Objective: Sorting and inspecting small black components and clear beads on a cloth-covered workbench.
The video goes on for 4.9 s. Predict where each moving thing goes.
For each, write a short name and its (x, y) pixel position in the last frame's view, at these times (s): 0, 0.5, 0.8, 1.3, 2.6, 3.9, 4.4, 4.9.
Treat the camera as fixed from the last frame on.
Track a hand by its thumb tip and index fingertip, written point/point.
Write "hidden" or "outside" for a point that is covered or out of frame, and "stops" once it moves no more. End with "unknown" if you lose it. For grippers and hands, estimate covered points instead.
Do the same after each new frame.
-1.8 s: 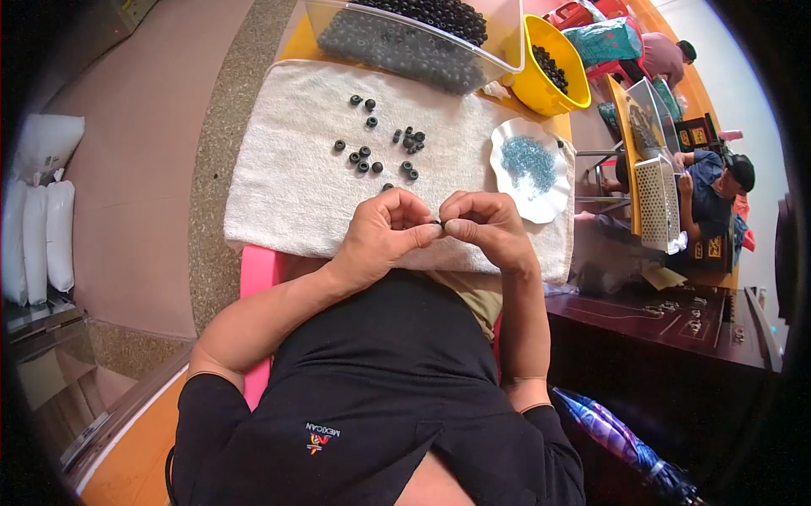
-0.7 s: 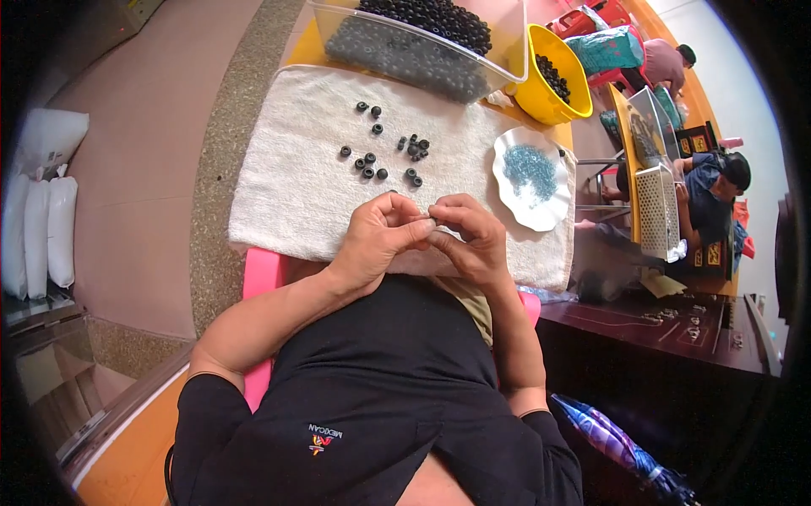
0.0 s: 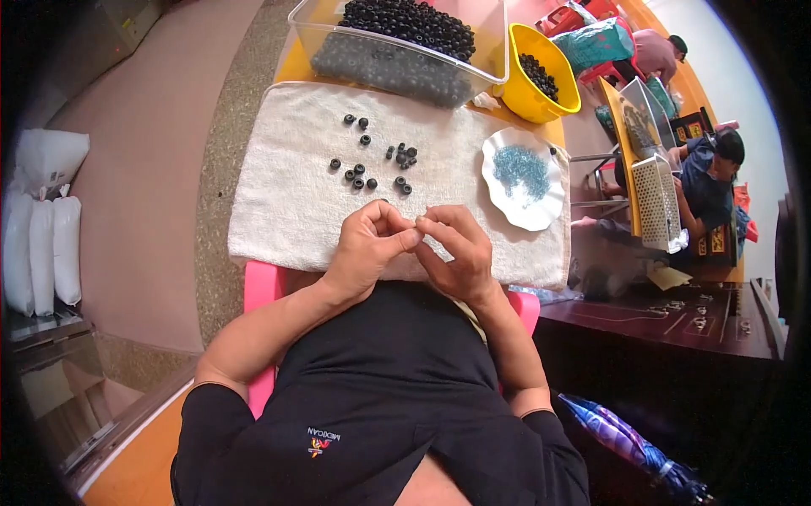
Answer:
black round bead component: (411, 152) (411, 152) (411, 152) (411, 152) (411, 152) hidden (418, 164) (422, 168)
left hand: (416, 232)/(403, 227) (422, 240)/(410, 234) (421, 239)/(410, 230) (419, 235)/(409, 234) (429, 247)/(421, 244) stops
right hand: (420, 239)/(423, 220) (423, 245)/(427, 221) (425, 241)/(429, 213) (423, 242)/(430, 219) (541, 119)/(545, 106) (427, 176)/(425, 168) (431, 173)/(426, 158) (428, 178)/(425, 165)

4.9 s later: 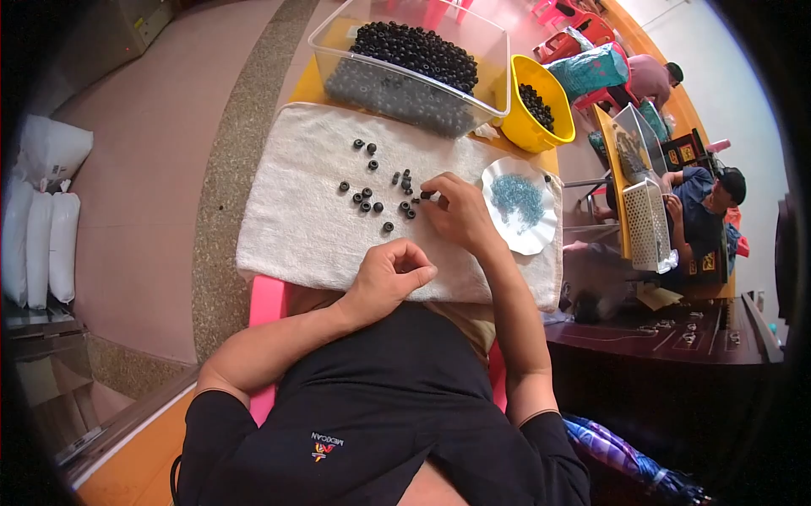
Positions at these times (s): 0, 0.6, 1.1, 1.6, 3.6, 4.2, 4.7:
black round bead component: (426, 195) (423, 233) (421, 242) (421, 244) (419, 242) (428, 255) (430, 256)
left hand: (432, 271)/(426, 269) (418, 246)/(417, 242) (417, 248)/(417, 239) (418, 253)/(415, 245) (415, 250)/(416, 241) (422, 260)/(421, 252) (423, 262)/(423, 254)
right hand: (430, 204)/(429, 191) (433, 235)/(425, 226) (427, 245)/(424, 236) (429, 252)/(426, 243) (430, 216)/(429, 205) (537, 236)/(537, 228) (527, 237)/(527, 230)

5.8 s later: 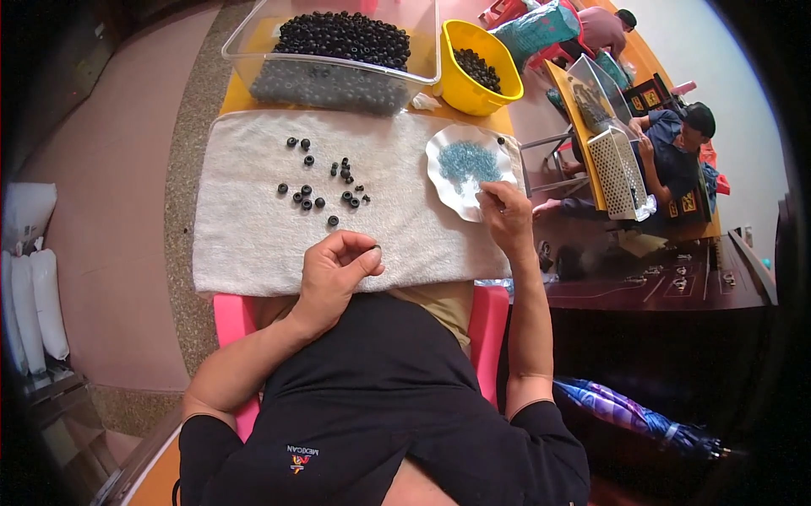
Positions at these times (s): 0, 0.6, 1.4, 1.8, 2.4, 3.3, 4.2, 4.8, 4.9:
left hand: (376, 254)/(375, 245) (370, 254)/(372, 247) (466, 198)/(468, 203) (467, 198)/(469, 203) (470, 206)/(466, 206) (473, 200)/(469, 202) (473, 200)/(468, 203) (467, 201)/(465, 204) (465, 200)/(463, 204)
right hand: (483, 196)/(484, 189) (476, 197)/(474, 184) (468, 207)/(459, 206) (471, 206)/(463, 202) (477, 206)/(468, 204) (471, 204)/(462, 201) (475, 203)/(463, 202) (473, 205)/(467, 196) (473, 204)/(467, 196)

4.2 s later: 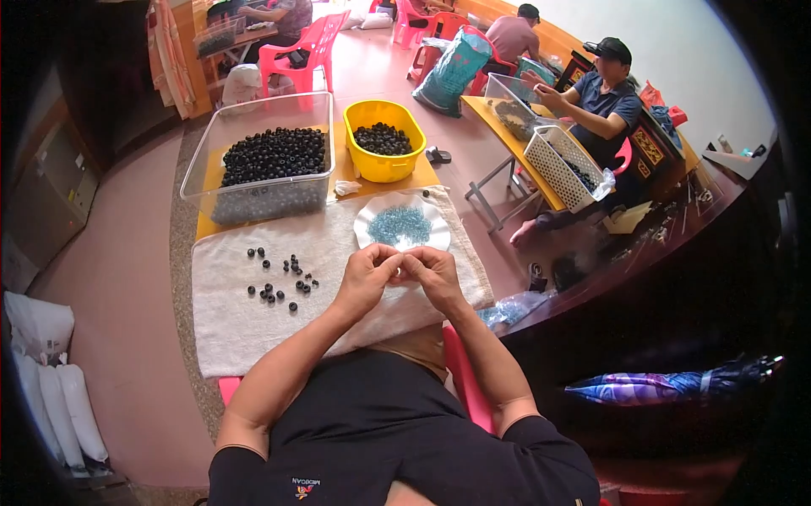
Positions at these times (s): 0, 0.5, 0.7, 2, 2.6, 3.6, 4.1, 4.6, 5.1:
black round bead component: hidden hidden hidden hidden hidden (378, 297) (370, 308) (351, 311) (331, 315)
left hand: (401, 255)/(401, 259) (399, 258)/(401, 261) (398, 258)/(400, 261) (398, 262)/(397, 268) (394, 264)/(395, 271) (373, 299)/(377, 296) (367, 312)/(368, 304) (343, 308)/(343, 301) (326, 316)/(324, 313)
right hand: (406, 257)/(398, 260) (405, 259)/(399, 253) (406, 259)/(400, 254) (410, 263)/(406, 256) (420, 261)/(415, 245) (384, 300)/(380, 294) (380, 310)/(373, 307) (358, 321)/(345, 304) (327, 279)/(322, 273)

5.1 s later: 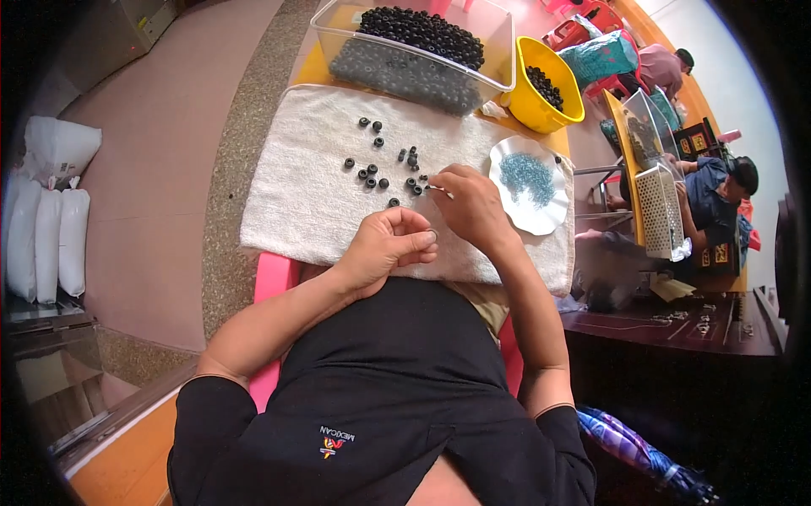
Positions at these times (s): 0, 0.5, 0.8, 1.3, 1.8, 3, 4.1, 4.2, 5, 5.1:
black round bead component: (435, 234) hidden hidden hidden hidden (441, 231) (429, 219) stops
small black insert: (428, 187) (433, 202) (436, 212) (433, 217) (434, 220) hidden hidden hidden hidden hidden
right hand: (439, 191)/(436, 183) (446, 202)/(440, 193) (443, 218)/(440, 212) (439, 228)/(438, 219) (440, 228)/(437, 220) (449, 234)/(446, 224) (428, 234)/(430, 212) (428, 233)/(430, 212) (427, 232)/(435, 207) (427, 233)/(434, 207)

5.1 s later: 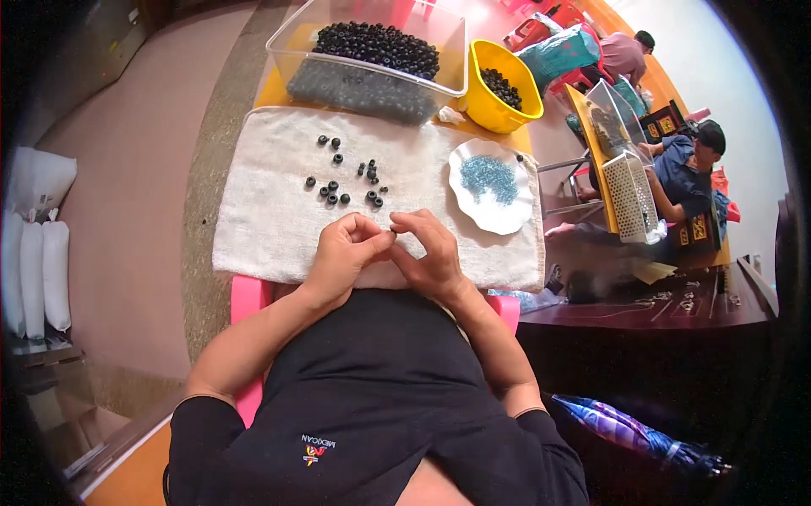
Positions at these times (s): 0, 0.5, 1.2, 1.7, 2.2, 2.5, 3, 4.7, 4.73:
black round bead component: (393, 231) (443, 207) hidden hidden hidden hidden hidden hidden hidden
black round bead component: (371, 195) (371, 195) (371, 195) (371, 195) (373, 195) (386, 201) (383, 225) (392, 237) (392, 237)
right hand: (392, 243)/(395, 217) (442, 215)/(449, 197) (508, 119)/(512, 110) (391, 194)/(388, 183) (380, 203)/(381, 187) (391, 212)/(391, 195) (388, 247)/(387, 227) (485, 205)/(485, 197) (485, 205)/(485, 197)

